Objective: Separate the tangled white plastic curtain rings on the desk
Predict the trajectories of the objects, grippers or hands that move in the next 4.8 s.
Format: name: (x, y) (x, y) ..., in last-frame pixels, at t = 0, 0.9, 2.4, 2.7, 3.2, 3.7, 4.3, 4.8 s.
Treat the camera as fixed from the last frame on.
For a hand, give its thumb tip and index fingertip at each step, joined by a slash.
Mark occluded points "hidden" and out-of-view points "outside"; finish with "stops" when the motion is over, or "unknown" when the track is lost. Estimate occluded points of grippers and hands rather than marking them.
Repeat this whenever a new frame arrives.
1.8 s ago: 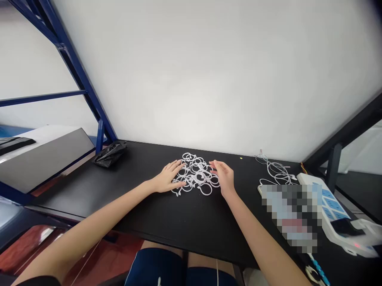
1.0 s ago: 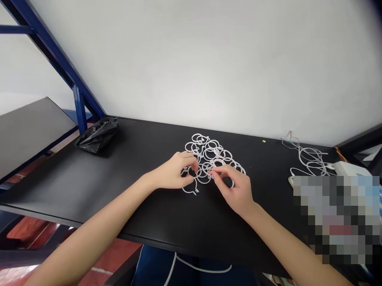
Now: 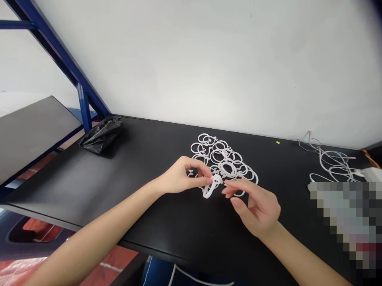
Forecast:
white plastic curtain ring: (210, 188) (219, 185) (211, 179) (213, 180) (219, 178) (218, 177) stops
left hand: (213, 183)/(212, 182) (214, 194)/(226, 170) (210, 176)/(216, 167) (215, 185)/(219, 169) (222, 193)/(225, 168) (220, 189)/(226, 169) (221, 191)/(227, 171) (221, 198)/(226, 172)
right hand: (232, 194)/(225, 185) (222, 198)/(221, 202) (209, 195)/(203, 194) (214, 190)/(207, 191) (232, 185)/(229, 181) (229, 187)/(227, 181) (220, 182)/(214, 181) (230, 188)/(230, 174)

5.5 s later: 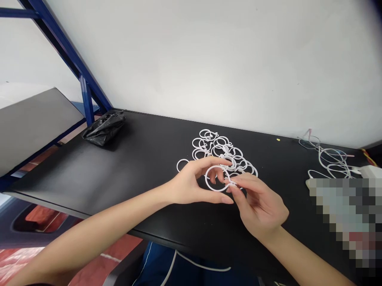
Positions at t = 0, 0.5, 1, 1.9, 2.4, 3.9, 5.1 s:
white plastic curtain ring: (217, 179) (209, 189) (212, 195) (208, 199) (207, 199) (180, 146) (162, 143)
white plastic curtain ring: (183, 166) (183, 166) (183, 166) (183, 166) (183, 166) (183, 166) (214, 178)
left hand: (230, 207)/(236, 168) (230, 205)/(219, 184) (236, 221)/(223, 195) (229, 213)/(217, 198) (233, 217)/(218, 198) (192, 139)/(185, 145) (228, 195)/(228, 170)
right hand: (231, 188)/(233, 182) (225, 197)/(221, 192) (229, 207)/(220, 208) (225, 208)/(216, 211) (223, 208)/(218, 214) (203, 193)/(192, 184) (218, 191)/(209, 197)

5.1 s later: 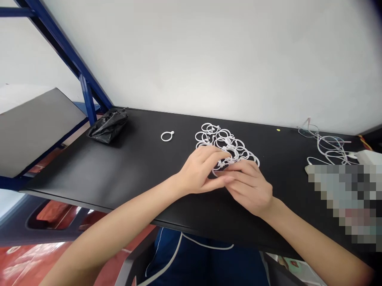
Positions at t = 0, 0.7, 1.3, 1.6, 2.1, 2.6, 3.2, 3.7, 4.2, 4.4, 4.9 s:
white plastic curtain ring: (220, 167) (223, 179) (221, 190) (220, 188) (219, 177) (218, 175) (218, 177) (217, 178) (204, 153) (191, 139) hidden
left hand: (234, 180)/(233, 159) (225, 199)/(236, 171) (218, 201)/(236, 179) (231, 213)/(237, 179) (234, 183)/(227, 175) (243, 194)/(227, 173) (242, 197)/(228, 177) (238, 194)/(226, 180) (221, 159)/(211, 155) (203, 138)/(193, 141) (181, 131)/(178, 138)
right hand: (224, 178)/(216, 184) (233, 187)/(234, 183) (231, 189)/(226, 187) (235, 189)/(230, 191) (232, 181)/(228, 184) (235, 180)/(227, 178) (235, 186)/(229, 187) (233, 187)/(228, 191) (252, 176)/(251, 184) (253, 171)/(251, 182) (244, 168)/(243, 180)

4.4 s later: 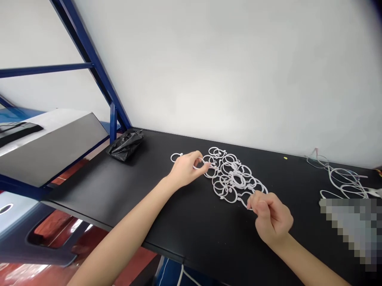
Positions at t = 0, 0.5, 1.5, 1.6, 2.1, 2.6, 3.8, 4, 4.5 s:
white plastic curtain ring: (198, 164) hidden hidden (185, 163) stops
white plastic curtain ring: (209, 171) (209, 171) (209, 171) (209, 171) (208, 173) (208, 172) (217, 169) stops
left hand: (209, 164)/(200, 165) (189, 155)/(185, 160) (206, 165)/(204, 164) (210, 171)/(209, 169) (212, 178)/(210, 177) (215, 174)/(210, 175) (218, 166)/(211, 178) (217, 165)/(212, 178) (217, 164)/(213, 175)
right hand: (259, 203)/(258, 215) (250, 198)/(250, 211) (243, 198)/(250, 213) (243, 198)/(251, 213) (243, 197)/(250, 213) (243, 197)/(251, 213) (243, 198)/(250, 214) (243, 198)/(250, 213) (242, 197)/(241, 201)

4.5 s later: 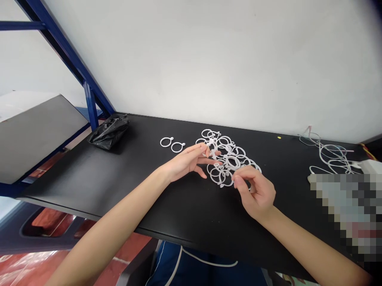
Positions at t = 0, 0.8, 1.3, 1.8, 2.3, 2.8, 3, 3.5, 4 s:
white plastic curtain ring: (211, 149) (219, 172) (220, 169) (220, 178) (222, 178) (218, 186) (217, 189) (217, 190) (219, 187)
left hand: (210, 145)/(206, 157) (218, 169)/(213, 181) (215, 174)/(215, 179) (222, 193)/(208, 172) (233, 194)/(224, 169) (243, 207)/(229, 181) (245, 211)/(229, 184) (245, 212)/(228, 184) (241, 207)/(228, 181)
right hand: (237, 178)/(235, 181) (240, 167)/(239, 167) (239, 158)/(239, 157) (238, 177)/(233, 172) (237, 180)/(237, 177) (231, 195)/(232, 192) (233, 196)/(231, 193) (236, 199)/(230, 199) (234, 192)/(229, 188)

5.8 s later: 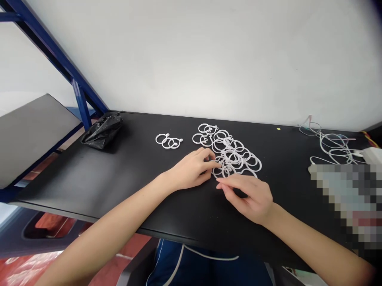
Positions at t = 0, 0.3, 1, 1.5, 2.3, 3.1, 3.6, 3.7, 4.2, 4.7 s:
left hand: (211, 169)/(222, 168) (214, 169)/(215, 170) (211, 162)/(212, 163) (212, 163)/(213, 164) (217, 164)/(213, 163) (213, 165)/(217, 164) (219, 170)/(218, 166) (222, 172)/(220, 160) (224, 180)/(219, 156) (223, 178)/(220, 155)
right hand: (226, 183)/(217, 182) (224, 184)/(216, 183) (219, 184)/(213, 184) (222, 174)/(215, 174) (224, 174)/(217, 163) (224, 174)/(227, 169) (231, 172)/(228, 169) (231, 173)/(227, 170) (230, 173)/(225, 168) (231, 171)/(224, 169)

